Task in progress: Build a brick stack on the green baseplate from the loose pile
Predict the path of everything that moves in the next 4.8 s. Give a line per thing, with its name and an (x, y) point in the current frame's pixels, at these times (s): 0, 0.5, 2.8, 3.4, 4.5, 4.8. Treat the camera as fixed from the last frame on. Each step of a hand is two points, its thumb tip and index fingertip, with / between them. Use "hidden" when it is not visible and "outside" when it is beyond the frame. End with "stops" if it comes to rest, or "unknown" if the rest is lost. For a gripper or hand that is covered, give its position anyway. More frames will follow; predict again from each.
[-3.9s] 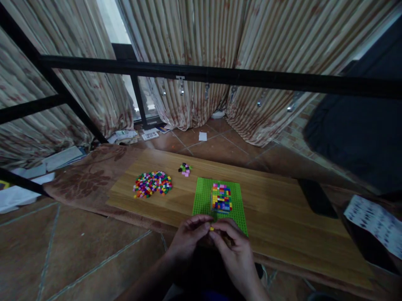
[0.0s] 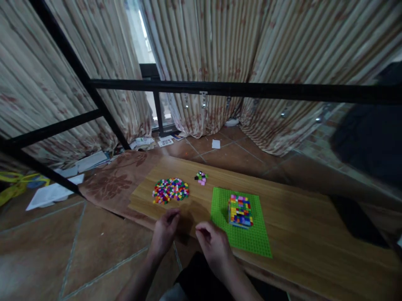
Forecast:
left hand: (179, 215)/(180, 211) (229, 193)/(231, 191) (152, 208)/(154, 201) (159, 206)/(160, 204) (231, 200)/(233, 199) (231, 200)/(235, 198)
right hand: (198, 232)/(194, 233) (262, 202)/(257, 200) unknown

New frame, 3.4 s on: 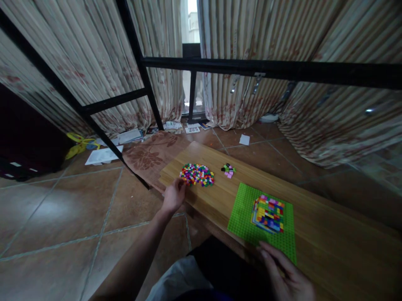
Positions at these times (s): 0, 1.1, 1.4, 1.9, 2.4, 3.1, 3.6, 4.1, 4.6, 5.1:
left hand: (184, 185)/(185, 184) (260, 198)/(263, 197) (260, 197)/(265, 197) (261, 198)/(266, 198) (263, 197)/(268, 199) (256, 194)/(261, 193) (260, 195)/(265, 196) stops
right hand: (262, 257)/(259, 245) (288, 256)/(280, 247) (292, 255)/(284, 247) (294, 255)/(285, 247) (293, 253)/(285, 247) (275, 211)/(271, 200) (267, 207)/(263, 197) stops

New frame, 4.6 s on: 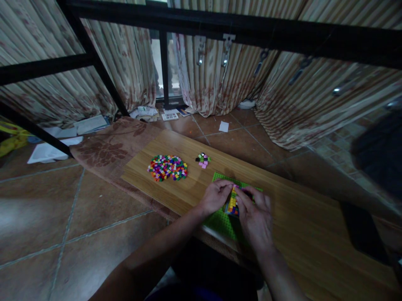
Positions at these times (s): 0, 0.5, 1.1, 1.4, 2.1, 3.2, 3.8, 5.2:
left hand: (232, 185)/(237, 187) (232, 185)/(237, 188) (231, 186)/(238, 188) (230, 186)/(234, 187) (236, 187)/(238, 186) (237, 187)/(237, 186) (238, 187)/(232, 189) (187, 178)/(188, 173)
right hand: (238, 199)/(235, 189) (239, 198)/(234, 188) (239, 198)/(235, 188) (248, 199)/(244, 190) (266, 216)/(260, 206) (264, 222)/(257, 214) (266, 229)/(259, 220) (269, 215)/(264, 208)

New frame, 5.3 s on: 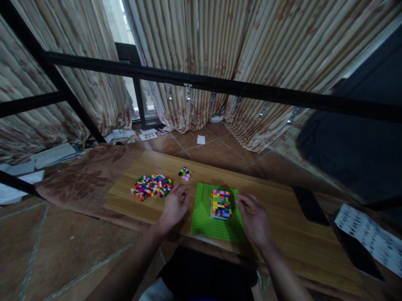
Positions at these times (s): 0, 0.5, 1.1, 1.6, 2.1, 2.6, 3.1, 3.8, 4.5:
small red brick: (183, 196) (220, 192) (221, 195) hidden hidden hidden hidden hidden hidden
left hand: (189, 193)/(191, 188) (219, 193)/(223, 193) (220, 192)/(224, 195) (223, 195)/(219, 183) (226, 199)/(223, 186) stops
right hand: (238, 201)/(234, 197) (223, 191)/(219, 192) (224, 192)/(221, 194) (232, 193)/(228, 189) (226, 193)/(224, 198) (228, 194)/(224, 197) (237, 184)/(234, 186) (230, 192)/(226, 189) (227, 193)/(224, 192)

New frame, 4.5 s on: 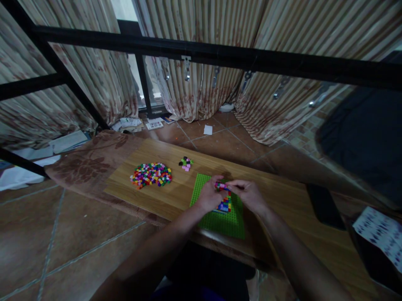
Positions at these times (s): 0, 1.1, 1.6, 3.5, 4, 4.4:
black smartphone: (325, 206) (325, 206) (325, 206) (193, 267) (191, 269) (194, 272)
left hand: (227, 193)/(224, 178) (201, 219)/(203, 197) (203, 214)/(206, 199) (165, 266)/(204, 291) (171, 253)/(204, 279) (176, 253)/(205, 278)
right hand: (227, 186)/(225, 186) (233, 231)/(235, 216) (254, 225)/(254, 211) outside/(214, 271) outside/(205, 274) outside/(206, 275)

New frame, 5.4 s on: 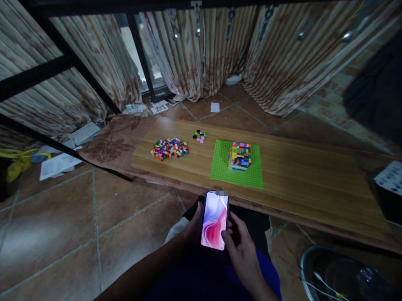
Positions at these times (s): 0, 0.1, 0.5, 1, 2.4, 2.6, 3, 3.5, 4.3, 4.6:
black smartphone: (215, 220) (215, 220) (217, 223) (216, 221) (216, 220) (216, 220) (215, 220) (216, 220) (220, 224) (228, 219)
left hand: (198, 203)/(229, 217) (200, 203)/(229, 217) (204, 204)/(230, 214) (204, 204)/(227, 214) (203, 202)/(228, 215) (202, 202)/(228, 215) (201, 201)/(228, 214) (201, 201)/(228, 213) (206, 201)/(233, 217) (211, 206)/(239, 230)
right hand: (224, 233)/(230, 213) (221, 233)/(229, 211) (223, 222)/(225, 212) (234, 219)/(229, 214) (221, 232)/(223, 216) (221, 232)/(223, 217) (221, 234)/(223, 216) (222, 232)/(223, 216) (237, 202)/(227, 215) (249, 201)/(226, 205)

